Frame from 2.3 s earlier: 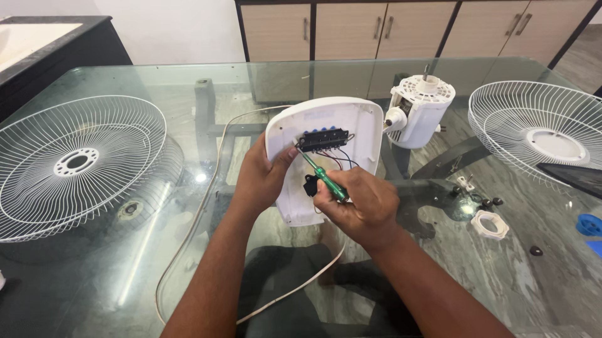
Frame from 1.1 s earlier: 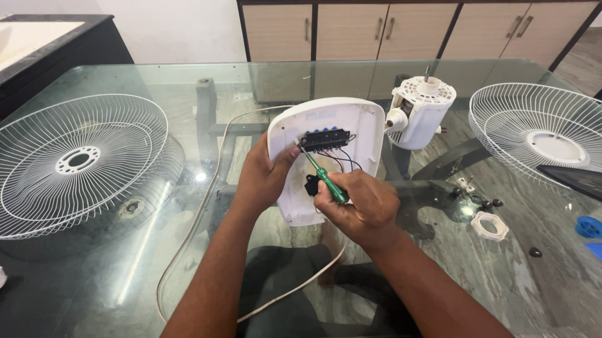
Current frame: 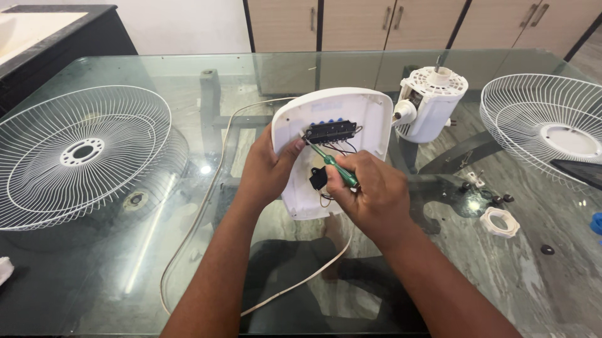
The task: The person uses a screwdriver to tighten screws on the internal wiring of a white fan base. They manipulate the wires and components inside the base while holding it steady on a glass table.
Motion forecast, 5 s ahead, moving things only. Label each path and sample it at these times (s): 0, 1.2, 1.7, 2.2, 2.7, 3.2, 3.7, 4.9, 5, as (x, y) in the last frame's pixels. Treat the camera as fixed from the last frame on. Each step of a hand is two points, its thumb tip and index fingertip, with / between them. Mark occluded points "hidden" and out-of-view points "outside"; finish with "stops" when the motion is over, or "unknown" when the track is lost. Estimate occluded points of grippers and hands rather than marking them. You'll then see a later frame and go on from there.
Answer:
green screwdriver: (333, 163) (340, 153) (338, 154) (343, 147) (348, 147) (346, 149) stops
left hand: (301, 141)/(292, 123) (300, 141)/(286, 126) (296, 143)/(288, 122) (294, 155)/(290, 116) (293, 161)/(290, 116) stops
right hand: (328, 169)/(341, 162) (342, 160)/(346, 150) (334, 159)/(340, 151) (338, 156)/(348, 143) (341, 153)/(355, 143) (342, 158)/(355, 143) (345, 157)/(356, 142) (340, 160)/(348, 140) (342, 161)/(352, 144)

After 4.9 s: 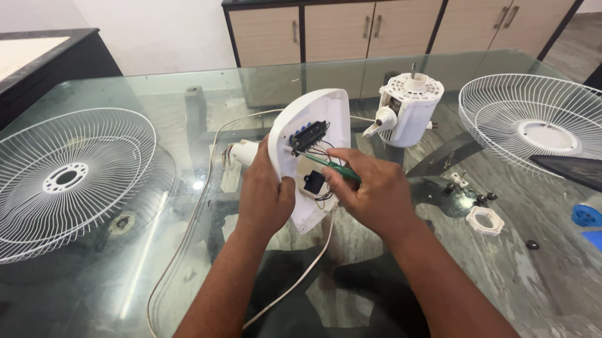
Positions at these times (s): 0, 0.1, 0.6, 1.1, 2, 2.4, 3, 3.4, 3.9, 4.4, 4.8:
right hand: (326, 172)/(332, 153) (327, 173)/(336, 157) (326, 170)/(332, 162) (328, 172)/(337, 159) (326, 169)/(333, 165) (329, 179)/(342, 165) (324, 178)/(331, 164) (327, 181)/(338, 165) (324, 175)/(334, 164) (325, 181)/(339, 167) (321, 179)/(329, 166)

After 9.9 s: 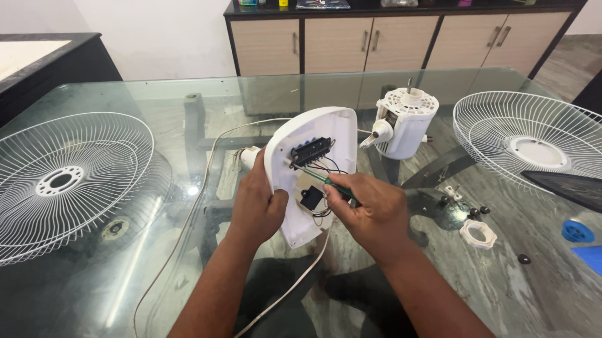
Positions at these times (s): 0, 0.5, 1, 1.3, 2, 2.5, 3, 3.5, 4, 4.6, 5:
left hand: (277, 190)/(276, 143) (279, 191)/(278, 143) (278, 188)/(277, 144) (277, 189)/(277, 143) (277, 190)/(275, 141) (278, 190)/(277, 145) (277, 188)/(278, 150) (279, 188)/(277, 145) (281, 190)/(278, 145) (282, 189)/(283, 150) (283, 189)/(284, 153)

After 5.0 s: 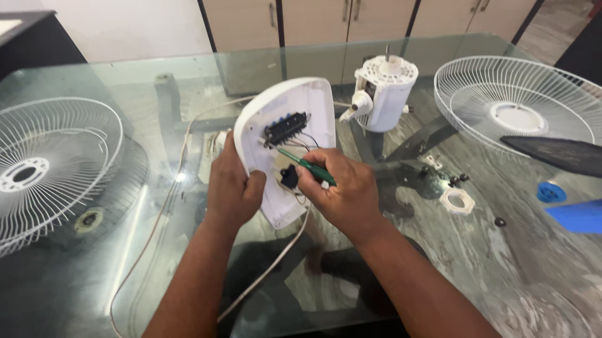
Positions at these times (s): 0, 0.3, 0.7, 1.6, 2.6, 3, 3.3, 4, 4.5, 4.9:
white fan base: (286, 150) (287, 152) (292, 157) (296, 160) (286, 158) (289, 155) (297, 149) (282, 147) (287, 154) (280, 157)
green screwdriver: (306, 164) (305, 164) (317, 164) (351, 139) (370, 144) (363, 145) (376, 127) (419, 181) (424, 178) (413, 179)
left hand: (252, 170)/(252, 132) (253, 172)/(252, 130) (266, 170)/(239, 121) (319, 325)/(320, 314) outside/(337, 324) (270, 152)/(212, 122) (280, 159)/(242, 120) (260, 171)/(266, 147) (255, 157)/(263, 150) (244, 160)/(252, 145)
right hand: (299, 169)/(309, 159) (297, 165)/(307, 164) (315, 162)/(320, 164) (345, 141)/(347, 122) (359, 146)/(356, 130) (335, 157)/(357, 130) (372, 132)/(361, 124) (406, 205)/(409, 192) (410, 193)/(410, 191) (401, 196)/(405, 196)

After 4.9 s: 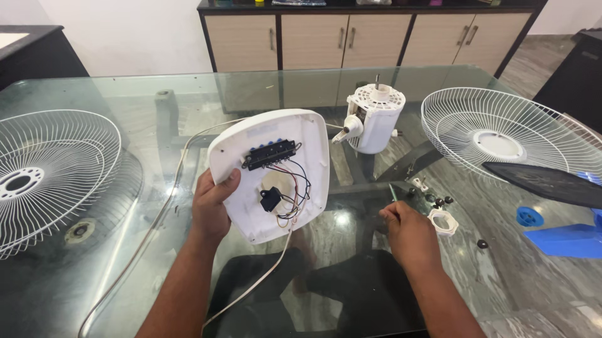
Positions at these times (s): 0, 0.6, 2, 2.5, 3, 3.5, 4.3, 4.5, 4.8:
white fan base: (270, 173) (269, 173) (272, 173) (276, 174) (279, 174) stops
green screwdriver: (395, 198) (336, 127) (321, 161) (330, 154) (335, 147) (334, 150) (340, 140) stops
left hand: (236, 173)/(245, 160) (224, 170)/(241, 154) (245, 171)/(252, 159) (254, 174)/(256, 168) (259, 177)/(259, 170) stops
right hand: (383, 214)/(387, 215) (316, 148)/(318, 138) (297, 171)/(297, 166) (306, 160)/(308, 153) (309, 154)/(313, 149) (310, 154)/(311, 144) (313, 150)/(317, 145) stops

